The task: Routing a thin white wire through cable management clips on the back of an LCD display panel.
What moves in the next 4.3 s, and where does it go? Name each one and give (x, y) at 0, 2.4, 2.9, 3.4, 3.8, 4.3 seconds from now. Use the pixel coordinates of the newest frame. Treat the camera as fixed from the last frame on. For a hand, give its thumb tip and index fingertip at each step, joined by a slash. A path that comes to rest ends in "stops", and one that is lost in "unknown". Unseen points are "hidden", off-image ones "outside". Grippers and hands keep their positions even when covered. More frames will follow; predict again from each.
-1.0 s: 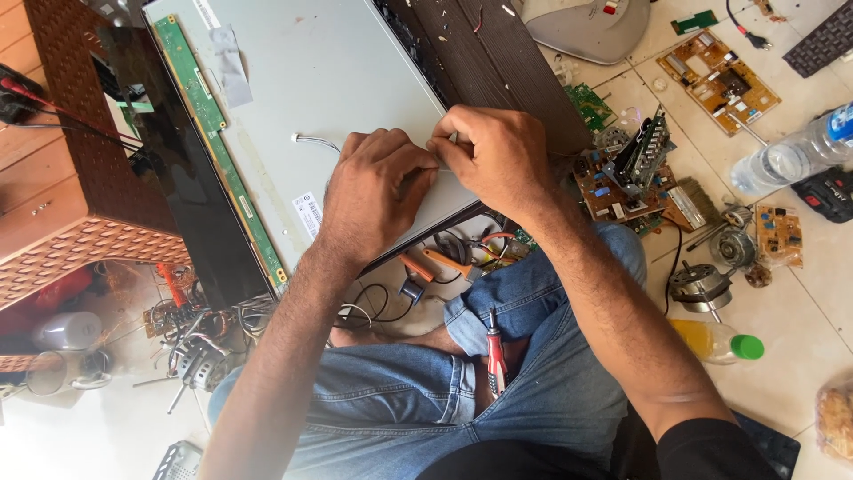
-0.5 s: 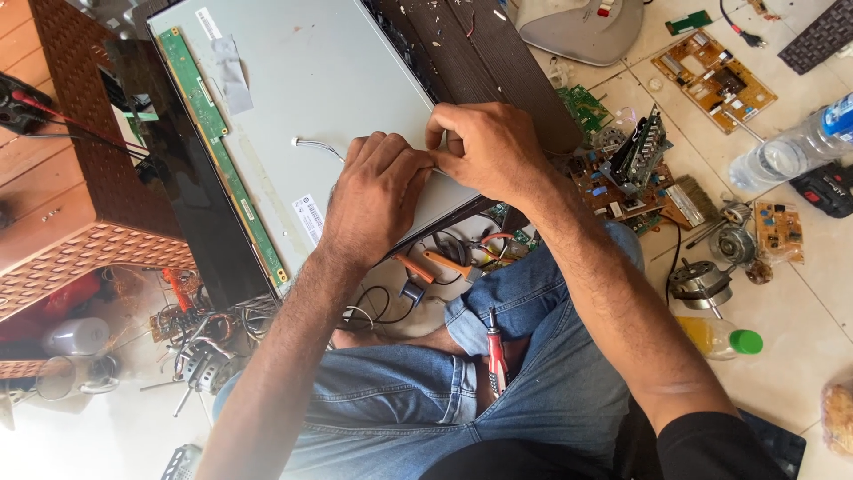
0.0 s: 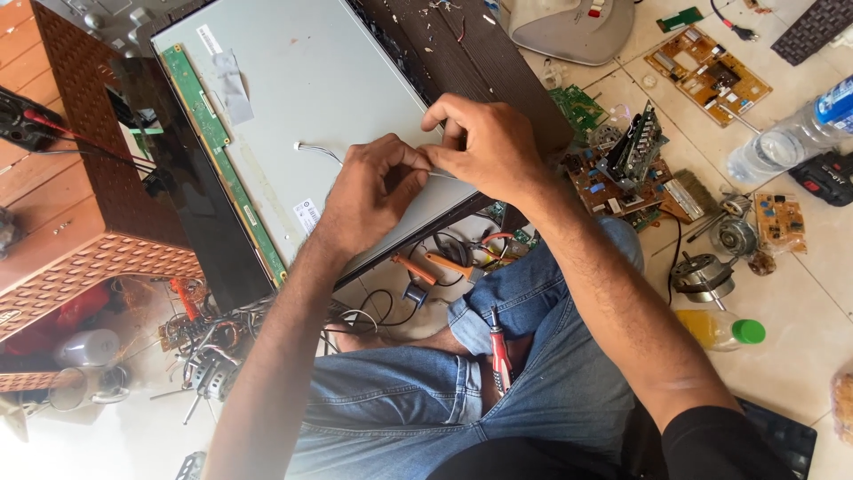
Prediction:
thin white wire with connector: (336, 156) (308, 159) (303, 162) (304, 160) (314, 157) (322, 149)
left hand: (424, 178)/(427, 176) (404, 185)/(408, 178) (406, 190)/(404, 193) (402, 195)/(403, 202) (413, 191)/(413, 189) (411, 186)/(419, 174)

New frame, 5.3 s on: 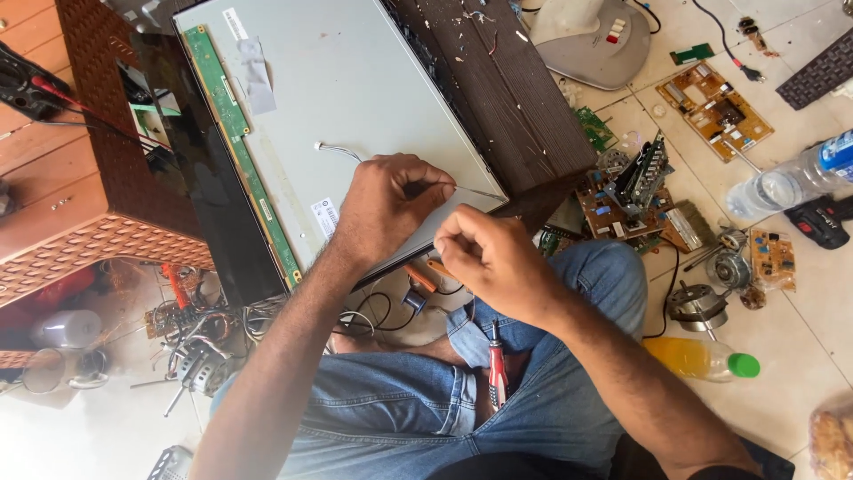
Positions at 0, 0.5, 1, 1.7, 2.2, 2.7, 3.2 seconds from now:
thin white wire with connector: (356, 157) (361, 159) (368, 161) (371, 162) stops
thin orange wire: (446, 237) (469, 135) (509, 200) (503, 199) (563, 197) (556, 183) (547, 167)
left hand: (447, 189)/(450, 184) (447, 195)/(452, 188) (457, 177)/(450, 184) (452, 174)/(460, 179) (458, 196)/(458, 196) (458, 200)/(455, 197) (466, 202)/(458, 204)
right hand: (442, 247)/(443, 254) (481, 115)/(477, 123) (482, 105)/(479, 116) (478, 106)/(473, 115) (553, 101)/(541, 96) (671, 153)/(672, 143) (479, 258)/(482, 197)

